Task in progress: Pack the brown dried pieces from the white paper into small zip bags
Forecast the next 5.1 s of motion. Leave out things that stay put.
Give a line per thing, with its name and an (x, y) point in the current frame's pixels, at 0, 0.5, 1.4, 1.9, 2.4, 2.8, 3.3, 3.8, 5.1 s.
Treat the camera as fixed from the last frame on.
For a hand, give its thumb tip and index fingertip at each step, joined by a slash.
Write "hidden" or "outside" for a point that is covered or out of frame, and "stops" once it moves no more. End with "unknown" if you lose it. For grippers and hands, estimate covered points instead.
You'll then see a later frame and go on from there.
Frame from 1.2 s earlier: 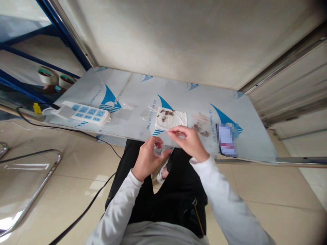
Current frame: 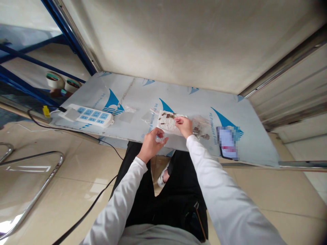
small clear zip bag: (160, 137) (173, 131) (145, 137) (143, 135) (160, 138) (165, 140) (166, 137) (158, 141) (171, 151)
brown dried piece: (176, 120) (174, 127) hidden hidden hidden hidden hidden hidden hidden
brown dried piece: (163, 115) (163, 115) (159, 117) (156, 117) (159, 134) hidden hidden hidden hidden
left hand: (167, 138)/(163, 134) (180, 132)/(177, 130) (154, 135)/(148, 132) (151, 133)/(147, 131) (166, 138)/(162, 134) (174, 153)/(165, 129) (170, 138)/(165, 132) (164, 141)/(158, 137) (173, 150)/(170, 141)
right hand: (176, 122)/(173, 119) (174, 130)/(169, 127) (161, 119)/(157, 119) (159, 117)/(155, 120) (159, 137)/(157, 133) (174, 138)/(172, 138) (175, 131)/(171, 128) (175, 118)/(172, 117) (178, 150)/(179, 151)

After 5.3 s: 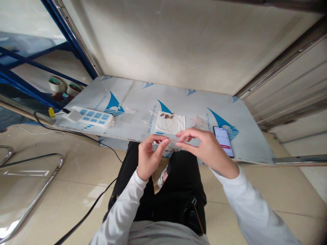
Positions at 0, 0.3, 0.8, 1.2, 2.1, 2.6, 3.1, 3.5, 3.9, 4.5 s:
small clear zip bag: (172, 145) (172, 147) (172, 150) (174, 153) (176, 152) (180, 151) (201, 127) (200, 127) stops
small clear zip bag: (149, 116) (149, 116) (149, 116) (149, 116) (149, 116) (149, 116) (147, 116) (154, 124) (160, 139) (162, 148)
left hand: (168, 141)/(167, 141) (168, 143)/(166, 143) (170, 145)/(169, 145) (174, 148)/(172, 148) (174, 146)/(174, 149) (172, 141)/(176, 148) (149, 120)/(144, 116) (152, 125)/(149, 125) (155, 142)/(149, 141) (166, 153)/(168, 153)
right hand: (178, 144)/(181, 144) (176, 145)/(177, 134) (174, 148)/(173, 145) (176, 150)/(176, 150) (182, 148)/(182, 150) (183, 144)/(180, 143) (206, 116)/(207, 119) (187, 123)/(188, 117) (169, 141)/(165, 142) (168, 156)/(163, 154)

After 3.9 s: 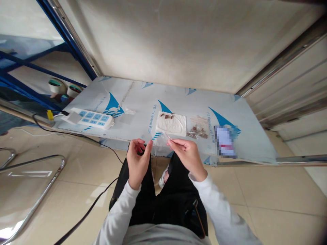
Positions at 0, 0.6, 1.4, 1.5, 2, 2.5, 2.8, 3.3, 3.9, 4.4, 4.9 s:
small clear zip bag: (160, 141) (163, 149) (163, 158) (166, 156) (154, 155) (151, 155) (152, 154) (154, 156) (159, 148) (162, 150) (158, 149)
brown dried piece: (171, 116) (171, 116) (171, 116) (171, 116) (171, 116) (171, 116) (171, 116) (172, 118) (156, 142) (157, 145) hidden
left hand: (155, 144)/(149, 143) (167, 155)/(169, 154) (169, 166)/(163, 140) (172, 165)/(170, 144) (162, 157)/(160, 148) (159, 156)/(157, 148) (159, 156)/(158, 148) (160, 157)/(159, 149) (169, 151)/(169, 141) (173, 152)/(169, 146) (167, 152)/(164, 140)
right hand: (170, 143)/(166, 143) (169, 158)/(164, 156) (171, 152)/(168, 154) (168, 152)/(166, 159) (176, 116)/(170, 113) (175, 116)/(173, 116) (176, 115)/(174, 114) (173, 121)/(172, 121) (166, 146)/(164, 144) (165, 152)/(162, 147) (173, 121)/(170, 118)

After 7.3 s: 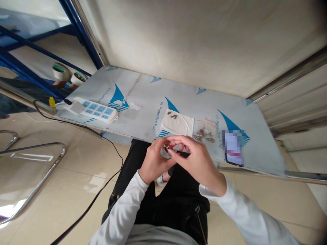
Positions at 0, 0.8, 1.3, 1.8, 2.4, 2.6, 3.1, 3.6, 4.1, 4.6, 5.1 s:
small clear zip bag: (167, 150) (172, 165) (184, 168) (184, 169) (187, 167) (191, 166) (196, 153) (210, 130) (215, 132) stops
small clear zip bag: (133, 111) (133, 111) (133, 111) (133, 111) (133, 111) (133, 111) (133, 111) (135, 117) (165, 143) (170, 157) (169, 155)
left hand: (174, 156)/(172, 145) (168, 151)/(168, 148) (174, 152)/(173, 151) (179, 159)/(178, 159) (184, 160)/(182, 160) (184, 158)/(181, 158) (174, 137)/(179, 144) (139, 123)/(140, 123) (162, 160)/(166, 155) (174, 156)/(172, 155) (168, 162)/(166, 160)
right hand: (173, 149)/(169, 138) (184, 156)/(177, 147) (179, 151)/(177, 154) (183, 160)/(182, 162) (187, 161)/(184, 160) (191, 161)/(190, 162) (203, 144)/(201, 143) (218, 122)/(221, 125) (167, 145)/(163, 144) (170, 169)/(169, 154) (177, 156)/(175, 160)

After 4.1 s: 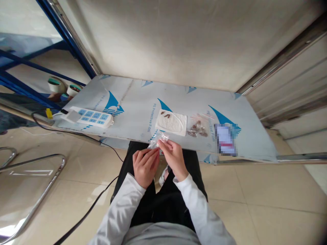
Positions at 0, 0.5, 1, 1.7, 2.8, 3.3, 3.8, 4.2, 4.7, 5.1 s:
small clear zip bag: (158, 141) (162, 152) (162, 151) (142, 146) (132, 147) (139, 150) (148, 150) (146, 152) (142, 152) (139, 151)
brown dried piece: (167, 116) (167, 116) (167, 116) (167, 116) (168, 116) (156, 129) hidden hidden hidden hidden
left hand: (157, 157)/(160, 153) (166, 151)/(165, 151) (162, 158)/(161, 156) (151, 144)/(146, 140) (141, 145)/(136, 143) (147, 148)/(143, 143) (154, 152)/(153, 145) (154, 151)/(151, 148) (151, 150)/(148, 148) (148, 149)/(145, 147)
right hand: (159, 142)/(157, 142) (163, 163)/(161, 150) (171, 152)/(170, 156) (173, 117)/(169, 111) (169, 118)/(166, 116) (157, 131)/(154, 128) (149, 152)/(145, 155) (166, 116)/(163, 116) (164, 113)/(161, 114) (164, 113)/(162, 115)

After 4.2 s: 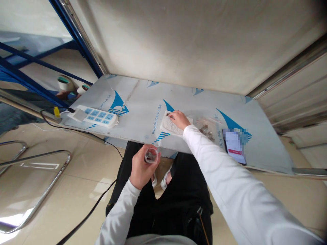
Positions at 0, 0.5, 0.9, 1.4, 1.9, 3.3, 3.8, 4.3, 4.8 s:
small clear zip bag: (151, 157) (147, 156) (144, 155) (145, 154) (167, 143) (168, 154) (186, 166) (182, 163) (178, 162)
brown dried piece: (168, 115) (166, 114) (166, 113) (168, 112) (165, 139) hidden hidden hidden hidden
left hand: (158, 155)/(155, 151) (155, 153)/(152, 151) (152, 153)/(149, 150) (153, 151)/(151, 150) (171, 145)/(170, 140) (175, 156)/(174, 150) (180, 161)/(177, 163) (175, 158)/(174, 158) (174, 160)/(173, 159)
right hand: (171, 118)/(168, 118) (169, 114)/(166, 115) (169, 115)/(166, 116) (170, 114)/(168, 114) (166, 143)/(163, 140) (172, 158)/(168, 157) (201, 165)/(195, 167) (191, 169)/(194, 149) (183, 163)/(182, 161)

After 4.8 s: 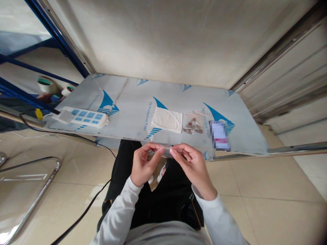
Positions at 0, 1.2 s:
small clear zip bag: (167, 152) (172, 160)
left hand: (163, 151)/(162, 150) (174, 156)/(171, 156)
right hand: (172, 152)/(171, 151) (178, 158)/(175, 160)

